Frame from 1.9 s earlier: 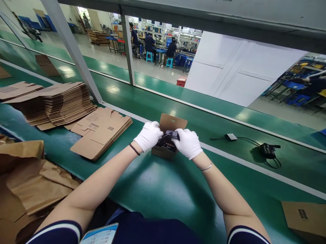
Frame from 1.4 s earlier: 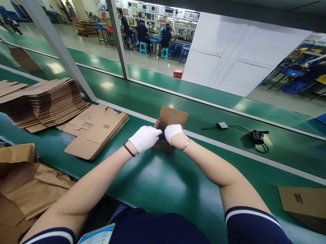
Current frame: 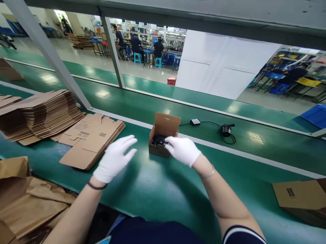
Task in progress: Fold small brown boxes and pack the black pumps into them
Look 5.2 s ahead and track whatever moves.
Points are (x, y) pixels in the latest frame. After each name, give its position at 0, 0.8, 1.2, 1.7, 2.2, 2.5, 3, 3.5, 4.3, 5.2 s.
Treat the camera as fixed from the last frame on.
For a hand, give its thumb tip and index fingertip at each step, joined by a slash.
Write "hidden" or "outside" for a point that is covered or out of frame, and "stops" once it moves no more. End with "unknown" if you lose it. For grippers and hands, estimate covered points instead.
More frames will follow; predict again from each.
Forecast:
small brown cardboard box: (164, 138) (139, 102) (88, 89) stops
black pump with cable: (159, 141) (137, 103) (65, 76) (65, 76) (65, 76) (65, 76) (65, 76) hidden hidden hidden
small brown cardboard box: (91, 138) (89, 139) (99, 129) (136, 156) (152, 157) (150, 161) (144, 160) (150, 149) (149, 149) (149, 146)
left hand: (133, 148)/(134, 140) (92, 159)/(69, 146) (106, 159)/(81, 140) (107, 144)/(130, 133) (145, 139)/(132, 131) (134, 154)/(133, 140) (122, 143)/(122, 142) (129, 152)/(141, 135) (134, 150)/(139, 132) (138, 150)/(137, 137)
right hand: (167, 146)/(165, 141) (147, 119)/(146, 110) (141, 120)/(142, 115) (156, 129)/(162, 117) (168, 135)/(156, 132) (171, 141)/(166, 136) (160, 146)/(151, 126) (156, 148)/(156, 134) (162, 152)/(160, 133) (176, 136)/(169, 125)

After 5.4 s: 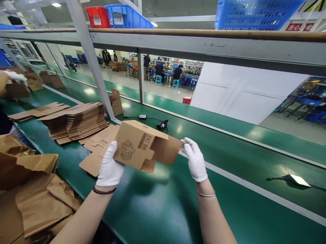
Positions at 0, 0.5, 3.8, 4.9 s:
small brown cardboard box: (143, 146) (144, 146) (149, 152) (149, 152)
black pump with cable: hidden outside (250, 160) (184, 174)
right hand: (185, 145)/(183, 139) (175, 151)/(176, 142) (246, 159)/(246, 162) (186, 199)/(189, 201)

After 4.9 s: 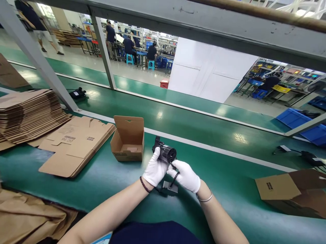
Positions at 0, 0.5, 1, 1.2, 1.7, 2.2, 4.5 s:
small brown cardboard box: (128, 141) (128, 141) (128, 141) (128, 141) (128, 141) (137, 143) (152, 143)
black pump with cable: (165, 152) (148, 146) (153, 158) (162, 177) (147, 150) (167, 137) (152, 151)
left hand: (159, 146)/(164, 146) (143, 144)/(151, 137) (158, 175)/(158, 150) (160, 187)/(169, 180) (152, 162)/(139, 134) (124, 156)/(117, 129) (150, 158)/(136, 132)
right hand: (169, 172)/(172, 173) (189, 183)/(176, 166) (175, 158)/(175, 158) (150, 164)/(157, 156) (150, 158)/(150, 139) (179, 131)/(164, 124) (159, 150)/(168, 150)

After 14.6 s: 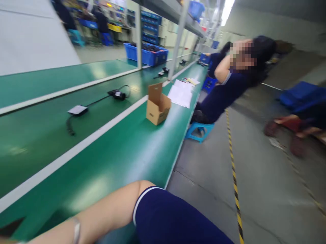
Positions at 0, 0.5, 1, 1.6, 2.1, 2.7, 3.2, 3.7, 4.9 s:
black pump with cable: (118, 94) (118, 94) (118, 94) (118, 94) (88, 115) (74, 122) (84, 189) hidden outside

